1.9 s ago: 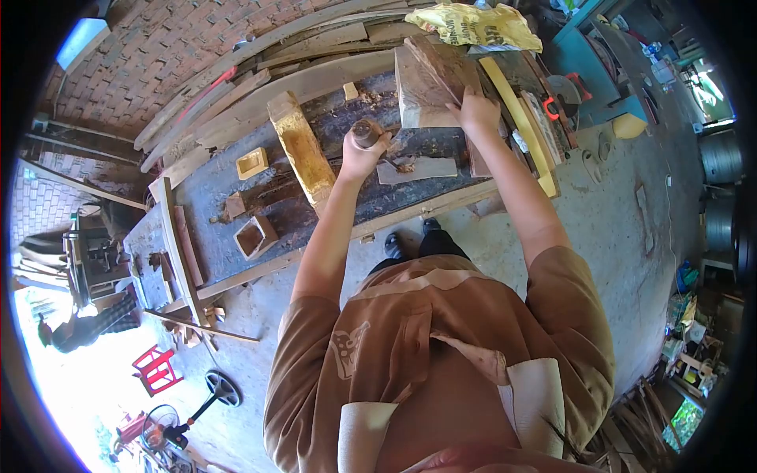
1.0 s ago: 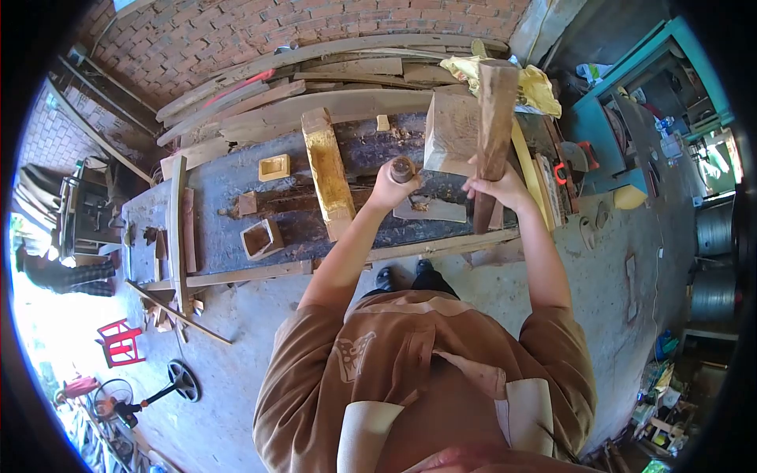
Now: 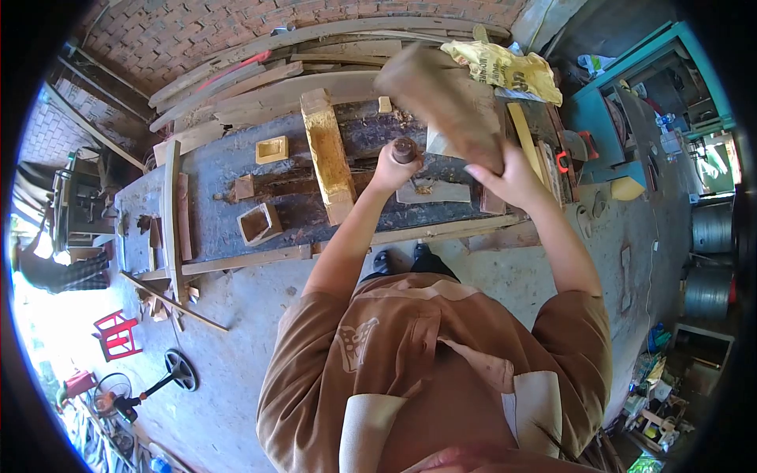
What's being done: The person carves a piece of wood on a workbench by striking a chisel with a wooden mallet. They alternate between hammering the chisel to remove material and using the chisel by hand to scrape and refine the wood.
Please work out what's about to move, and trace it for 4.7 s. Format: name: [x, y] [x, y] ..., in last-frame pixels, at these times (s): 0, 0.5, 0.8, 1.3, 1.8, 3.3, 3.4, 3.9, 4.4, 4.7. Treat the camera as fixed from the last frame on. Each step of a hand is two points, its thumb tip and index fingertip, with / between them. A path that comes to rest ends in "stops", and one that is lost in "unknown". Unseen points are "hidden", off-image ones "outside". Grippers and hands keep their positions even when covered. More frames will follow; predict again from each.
wooden-handled chisel: [405, 154] [399, 157] [406, 153] [409, 152] [417, 154] [391, 154] [384, 153] [365, 169] [367, 163] [376, 154]
long wooden club mallet: [447, 112] [432, 143] [481, 99] [440, 109] [436, 121] [450, 190] stops
left hand: [420, 162]/[418, 157] [419, 159]/[415, 155] [422, 161]/[418, 156] [424, 162]/[423, 149] [436, 160]/[430, 153] [405, 154]/[397, 146] [398, 154]/[390, 146] [359, 159]/[355, 153] [354, 140]/[358, 148] [373, 133]/[371, 138]
right hand: [477, 160]/[488, 139] [462, 180]/[470, 157] [476, 151]/[475, 135] [459, 165]/[472, 147] [469, 162]/[480, 141] [462, 215]/[477, 204] stops

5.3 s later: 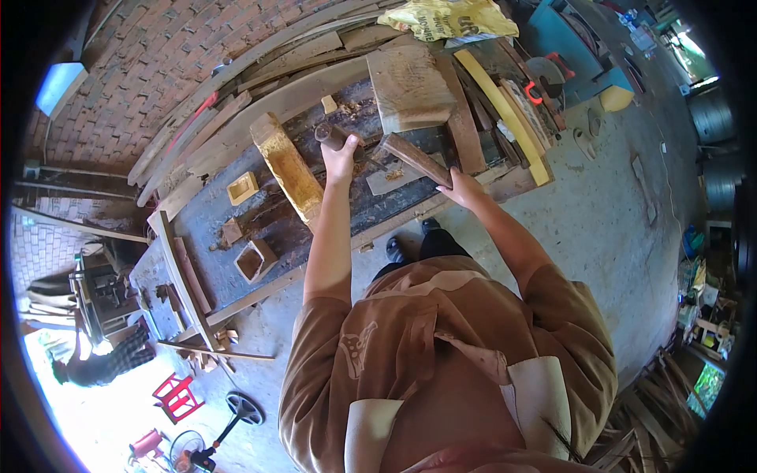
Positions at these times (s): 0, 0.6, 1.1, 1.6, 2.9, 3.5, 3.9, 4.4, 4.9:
wooden-handled chisel: [338, 142] [355, 134] [357, 138] [356, 139] [388, 116] [379, 120] [379, 122] stops
long wooden club mallet: [421, 163] [423, 164] [424, 164] [422, 163] [448, 97] [443, 78] [438, 69] [441, 80] [415, 110]
left hand: [353, 134]/[344, 130] [375, 126]/[369, 124] [366, 121]/[365, 126] [366, 123]/[363, 128] [405, 116]/[395, 119] [398, 121]/[388, 124] [399, 122]/[388, 124] [395, 123]/[385, 123] [392, 124]/[382, 125]
right hand: [439, 188]/[453, 175] [439, 188]/[453, 177] [440, 189]/[453, 176] [439, 188]/[453, 176] [478, 123]/[481, 105] [463, 115]/[473, 98] [457, 111]/[473, 98] [445, 123]/[466, 113] [441, 135]/[466, 119]

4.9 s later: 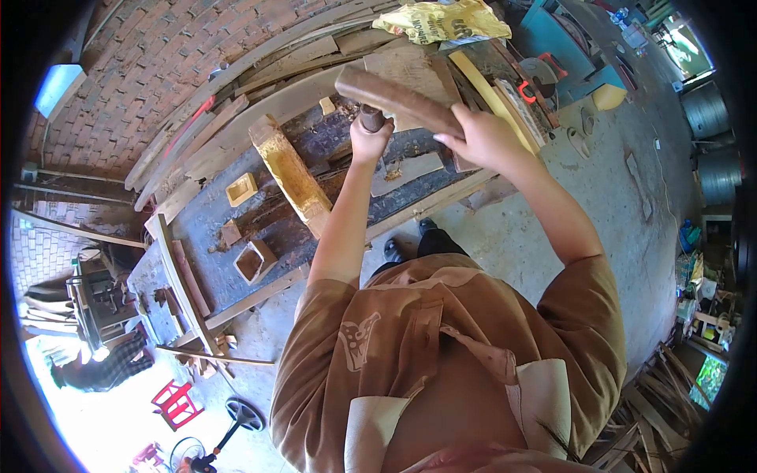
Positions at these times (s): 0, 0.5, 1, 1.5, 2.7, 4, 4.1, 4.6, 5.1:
wooden-handled chisel: [373, 123] [370, 121] [369, 121] [368, 122] [363, 125] [368, 120] [367, 119] [365, 122] [354, 137]
long wooden club mallet: [414, 106] [420, 79] [421, 62] [408, 70] [412, 75] [426, 82] stops
left hand: [391, 122]/[381, 123] [386, 121]/[381, 123] [385, 123]/[380, 121] [385, 122]/[377, 124] [380, 123]/[373, 127] [402, 193]/[372, 168] [401, 193]/[373, 168] unknown
right hand: [440, 129]/[463, 114] [444, 115]/[469, 102] [437, 106]/[462, 94] [421, 114]/[441, 100] [420, 90]/[436, 82] [345, 90]/[352, 96] [345, 89]/[351, 92] [341, 92]/[346, 98] [325, 123]/[332, 126]

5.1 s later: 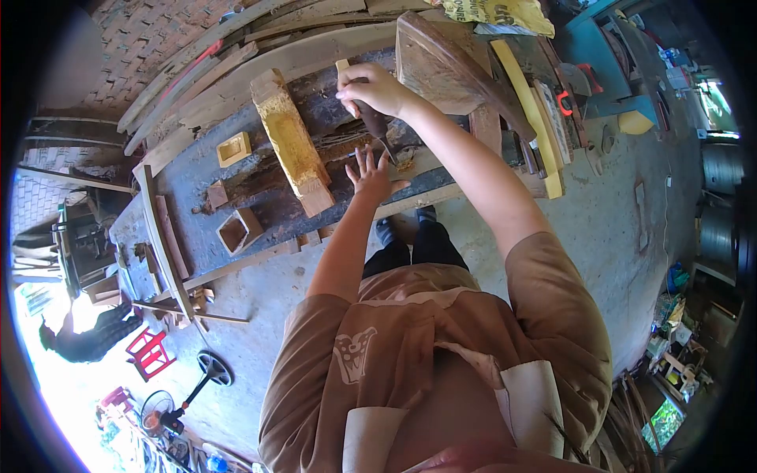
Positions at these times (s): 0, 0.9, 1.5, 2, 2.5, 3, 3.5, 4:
wooden-handled chisel: [373, 121] [432, 137] [425, 144] [422, 147] [432, 166] [419, 149] [419, 150] [420, 157]
right hand: [340, 97]/[348, 102] [469, 100]/[453, 117] [453, 110]/[442, 130] [446, 114]/[437, 135] [473, 140]/[463, 158] [452, 113]/[439, 135] [453, 114]/[441, 136] [456, 130]/[443, 146]

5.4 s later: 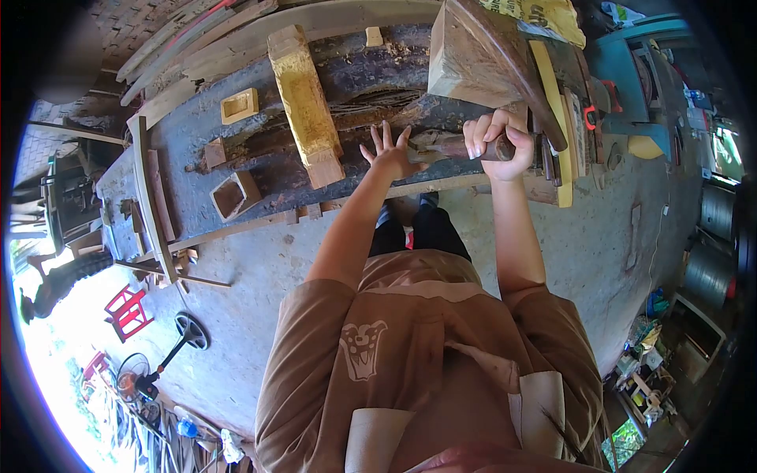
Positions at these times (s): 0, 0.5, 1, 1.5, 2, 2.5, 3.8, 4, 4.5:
wooden-handled chisel: [462, 148] [464, 148] [469, 147] [440, 142] [449, 135] [443, 119] [439, 129] [445, 130] [448, 136]
long wooden club mallet: [513, 66] [513, 66] [513, 66] [513, 66] [500, 52] [530, 71] [497, 97] [548, 81] [473, 108]
right hand: [513, 131]/[493, 143] [499, 126]/[481, 141] [484, 117]/[462, 139] [491, 96]/[492, 76] [514, 95]/[535, 93] [545, 147]/[563, 131] [534, 207]/[553, 175] [541, 210]/[564, 170] [527, 209]/[549, 179]

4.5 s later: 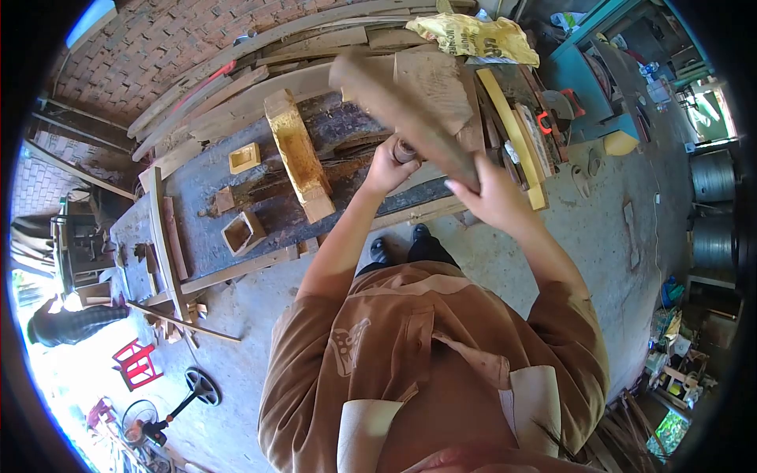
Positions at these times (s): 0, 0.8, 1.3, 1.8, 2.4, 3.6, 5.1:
wooden-handled chisel: [405, 153] [404, 148] [401, 150] [400, 145] [388, 150] [336, 168] [342, 160]
long wooden club mallet: [414, 124] [434, 89] [415, 130] [445, 89] [442, 91] [459, 101] [459, 101]
left hand: [422, 162]/[418, 149] [417, 158]/[414, 146] [417, 158]/[413, 149] [415, 150]/[407, 146] [413, 151]/[399, 151] [316, 155]/[319, 157] [342, 151]/[342, 152]
right hand: [459, 177]/[473, 153] [461, 168]/[474, 143] [456, 191]/[467, 167] [466, 126]/[480, 118] [455, 114]/[467, 100] [417, 186]/[427, 155] unknown

